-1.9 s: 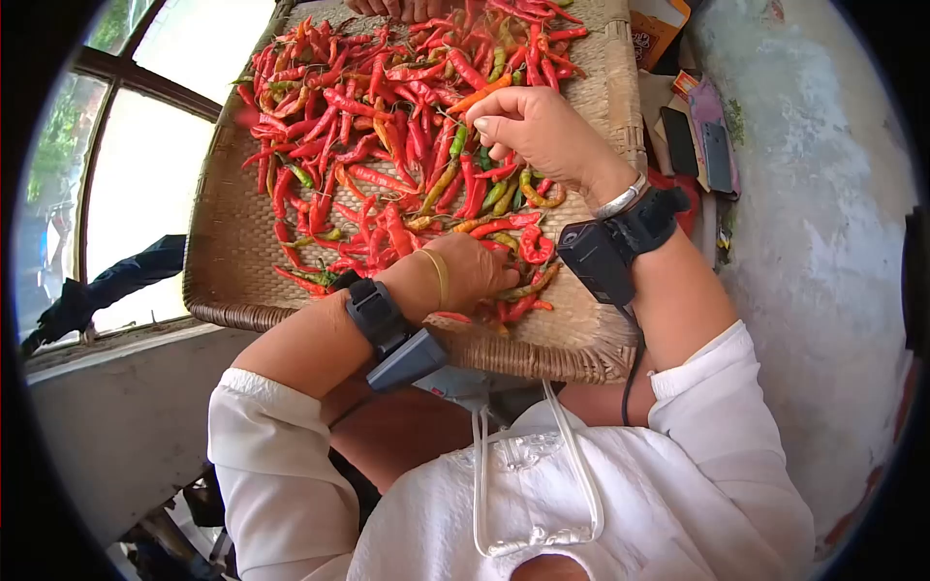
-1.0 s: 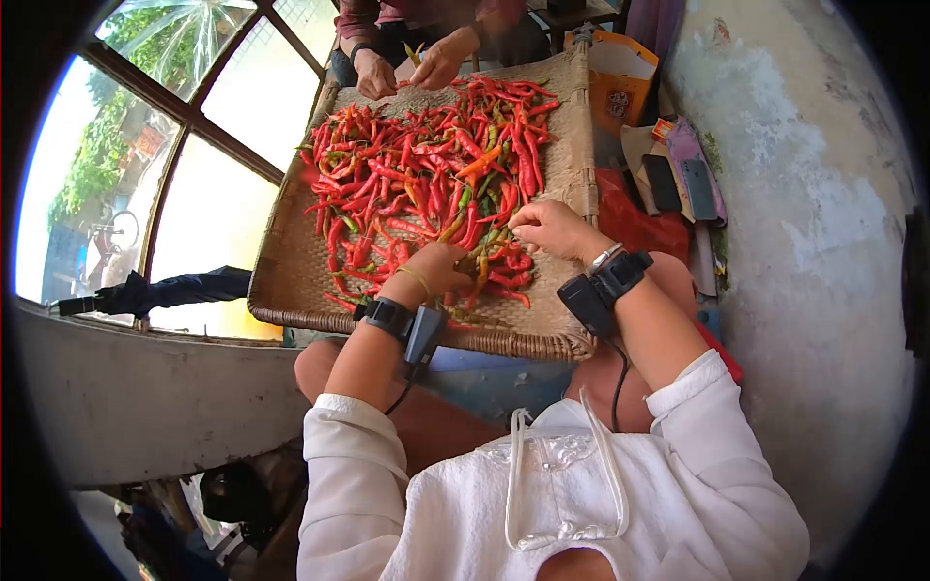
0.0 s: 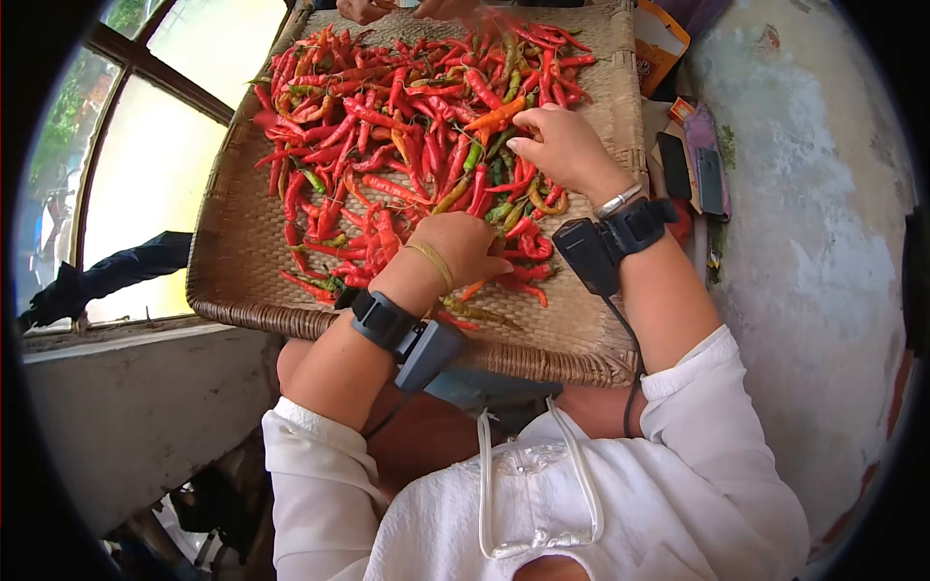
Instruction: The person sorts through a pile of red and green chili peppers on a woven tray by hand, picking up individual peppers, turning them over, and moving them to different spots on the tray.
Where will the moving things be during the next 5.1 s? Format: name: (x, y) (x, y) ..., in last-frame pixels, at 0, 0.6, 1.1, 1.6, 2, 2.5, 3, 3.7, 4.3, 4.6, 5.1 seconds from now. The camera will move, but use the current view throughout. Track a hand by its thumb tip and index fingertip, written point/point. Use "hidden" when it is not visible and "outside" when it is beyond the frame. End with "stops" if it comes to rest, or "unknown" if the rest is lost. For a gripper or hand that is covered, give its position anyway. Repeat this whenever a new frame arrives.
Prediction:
yellow-green chili pepper: (453, 193) (457, 191) (460, 189) (431, 128) (404, 75) (414, 77) (414, 77) (414, 77) (414, 77) hidden hidden
plump red chili pepper: hidden hidden hidden hidden hidden (483, 187) (489, 185) (442, 94) (463, 54) hidden hidden
thin yellow-orange chili pepper: hidden hidden hidden hidden hidden hidden hidden hidden hidden (492, 210) (471, 186)
left hand: (508, 267)/(487, 262) (480, 178)/(478, 186) (460, 201)/(449, 190) (444, 201)/(437, 199) (402, 95)/(405, 87) (466, 219)/(459, 209) (465, 223)/(459, 213) (432, 121)/(439, 117) (469, 250)/(470, 231) (479, 201)/(473, 196) (469, 174)/(461, 189)
right hand: (514, 140)/(523, 117) (503, 169)/(505, 165) (486, 120)/(484, 110) (480, 138)/(481, 132) (499, 124)/(494, 116) (525, 181)/(519, 179) (487, 155)/(491, 149) (501, 90)/(493, 93) (487, 121)/(482, 124) (472, 162)/(472, 159) (474, 149)/(475, 138)

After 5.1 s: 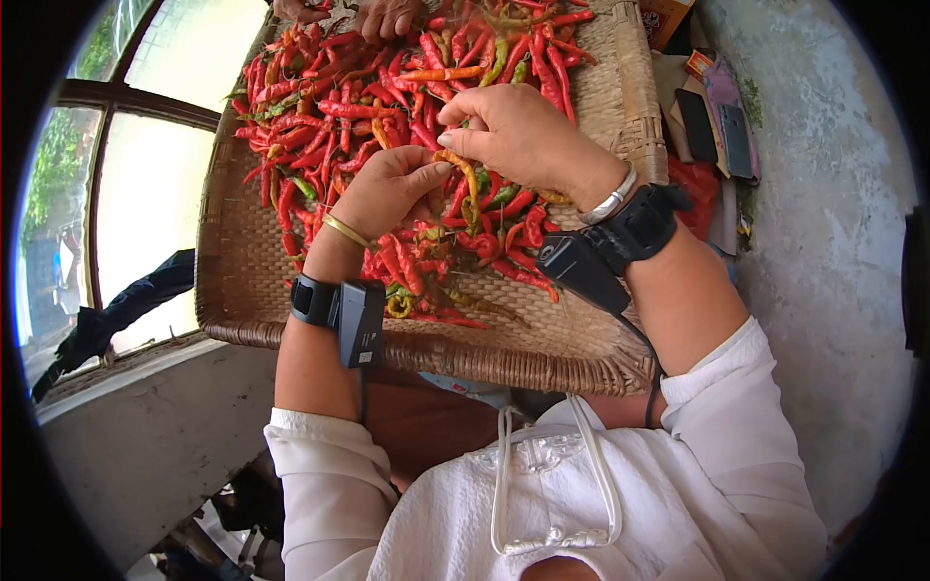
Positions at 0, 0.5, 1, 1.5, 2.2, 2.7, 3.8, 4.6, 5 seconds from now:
thin yellow-orange chili pepper: (465, 173) (427, 88) stops
slender red chili pepper: hidden hidden hidden hidden hidden hidden hidden (446, 178) (461, 163)
left hand: (451, 168)/(446, 186) (426, 169)/(423, 151) (460, 244)/(463, 226) (462, 215)/(451, 208) (444, 222)/(436, 202) (449, 240)/(444, 227) (469, 201)/(460, 197) (405, 138)/(419, 152) (454, 210)/(450, 195)
right hand: (449, 143)/(452, 127) (449, 143)/(451, 125) (473, 177)/(475, 169) (469, 187)/(477, 172) (475, 36)/(470, 31) (487, 203)/(489, 186) (455, 182)/(451, 176) (460, 154)/(469, 158) (472, 140)/(470, 125)

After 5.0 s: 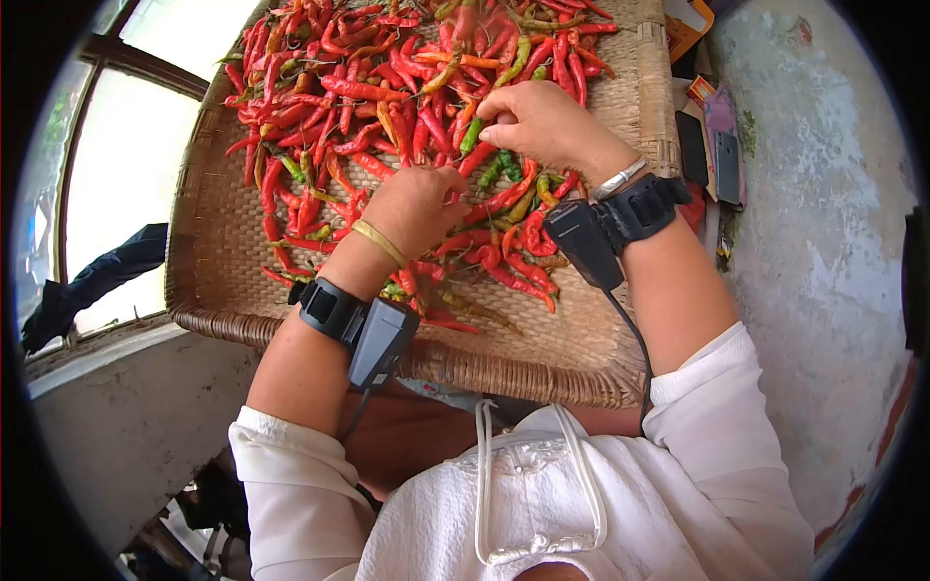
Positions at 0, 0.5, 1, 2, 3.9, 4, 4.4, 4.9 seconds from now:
slender red chili pepper: (474, 160) (481, 169) (443, 87) hidden hidden hidden hidden hidden
bunch of mixed chili peppers: hidden hidden hidden (418, 48) hidden hidden hidden (332, 214)
left hand: (459, 209)/(455, 191) (462, 195)/(462, 174) (411, 136)/(406, 126) (469, 166)/(476, 156) unknown
right hand: (490, 137)/(487, 121) (509, 158)/(506, 146) (517, 43)/(514, 45) (462, 129)/(473, 149) unknown

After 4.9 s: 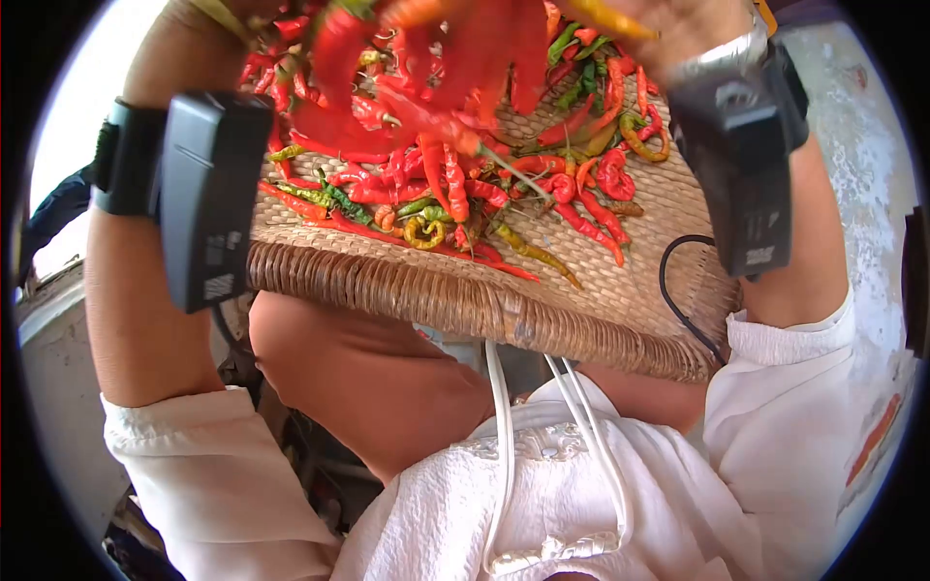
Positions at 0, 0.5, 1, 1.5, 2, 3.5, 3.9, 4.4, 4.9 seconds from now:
bunch of mixed chili peppers: (436, 65) (537, 71) (590, 122) (590, 122) (590, 122) (590, 122) hidden hidden hidden
red-orange chili pepper: hidden hidden (524, 33) (556, 54) (669, 32) hidden hidden hidden hidden
right hand: outside (617, 68)/(616, 25) (575, 64)/(552, 41) (573, 81)/(567, 67) outside outside (603, 32)/(587, 20) (605, 63)/(597, 47) (614, 55)/(614, 50)

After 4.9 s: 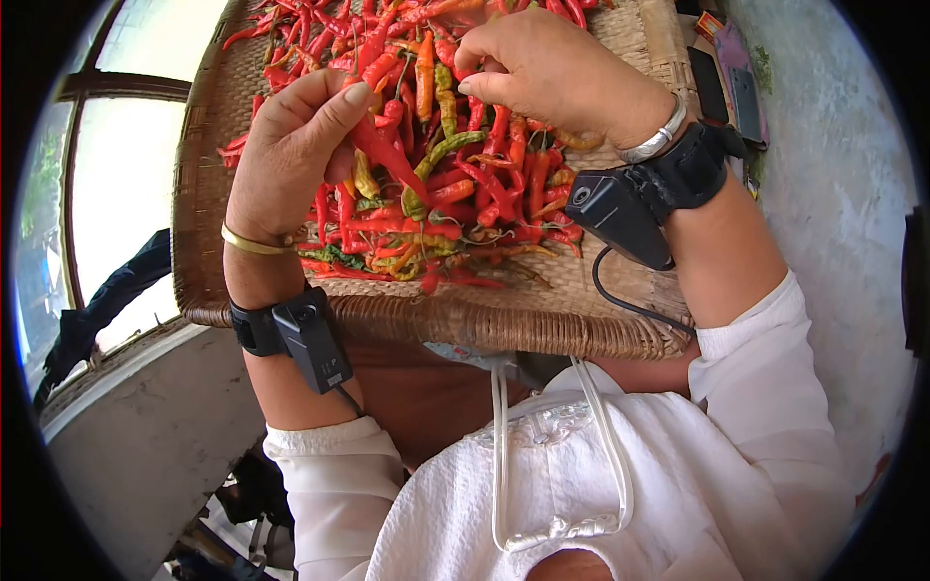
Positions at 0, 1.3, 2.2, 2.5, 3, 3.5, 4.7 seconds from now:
long red chili pepper: hidden hidden (372, 107) (295, 52) hidden hidden hidden
left hand: (373, 99)/(374, 115) (389, 151)/(392, 130) (393, 103)/(406, 83) (283, 47)/(304, 38) (446, 109)/(447, 92) (448, 120)/(451, 119) (414, 55)/(434, 67)
right hand: (471, 83)/(480, 74) (483, 163)/(478, 142) (407, 142)/(412, 137) (451, 125)/(460, 102) (487, 192)/(482, 183) (476, 116)/(461, 116) (448, 97)/(422, 85)

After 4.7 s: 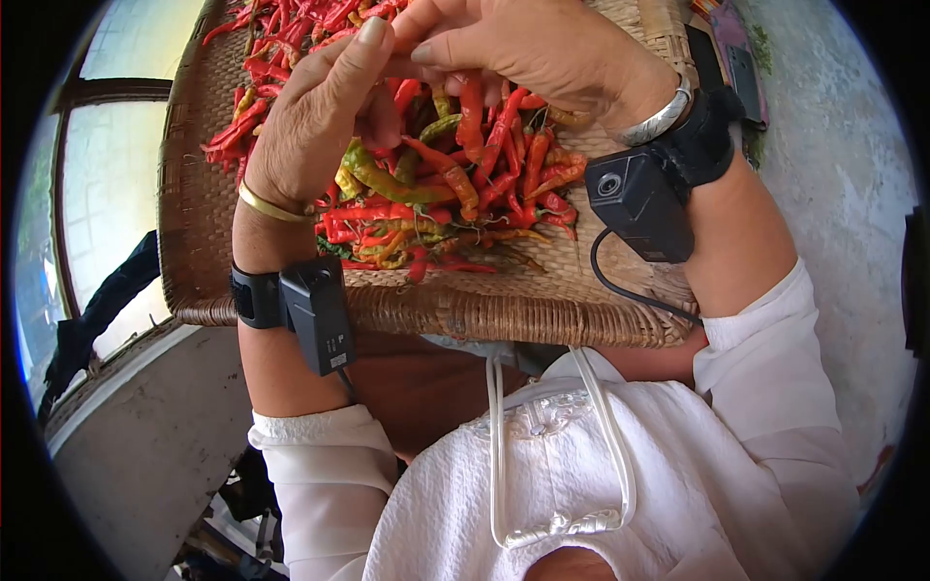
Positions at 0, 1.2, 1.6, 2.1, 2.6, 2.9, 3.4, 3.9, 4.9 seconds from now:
large red chili pepper: hidden (370, 114) (389, 108) (363, 105) (364, 107) (381, 109) (379, 117) (361, 146) (337, 149)
thick orange chili pepper: hidden hidden hidden (451, 198) (450, 173) (449, 157) (485, 133) (512, 57) (446, 48)
curved green chili pepper: (387, 182) (387, 182) (387, 182) (387, 182) (394, 219) (397, 214) (395, 192) hidden hidden
left hand: (384, 32)/(411, 45) (349, 65)/(338, 38) (402, 111)/(396, 77) (370, 82)/(362, 53) (381, 77)/(376, 69) (388, 70)/(386, 63) (382, 58)/(390, 62) (422, 85)/(422, 93) (361, 38)/(374, 43)
right hand: (422, 74)/(396, 64) (457, 177)/(445, 149) (458, 176)/(447, 171) (446, 154)/(433, 153) (403, 130)/(422, 109) (428, 78)/(433, 79) (419, 82)/(432, 63) outside (448, 6)/(441, 19)

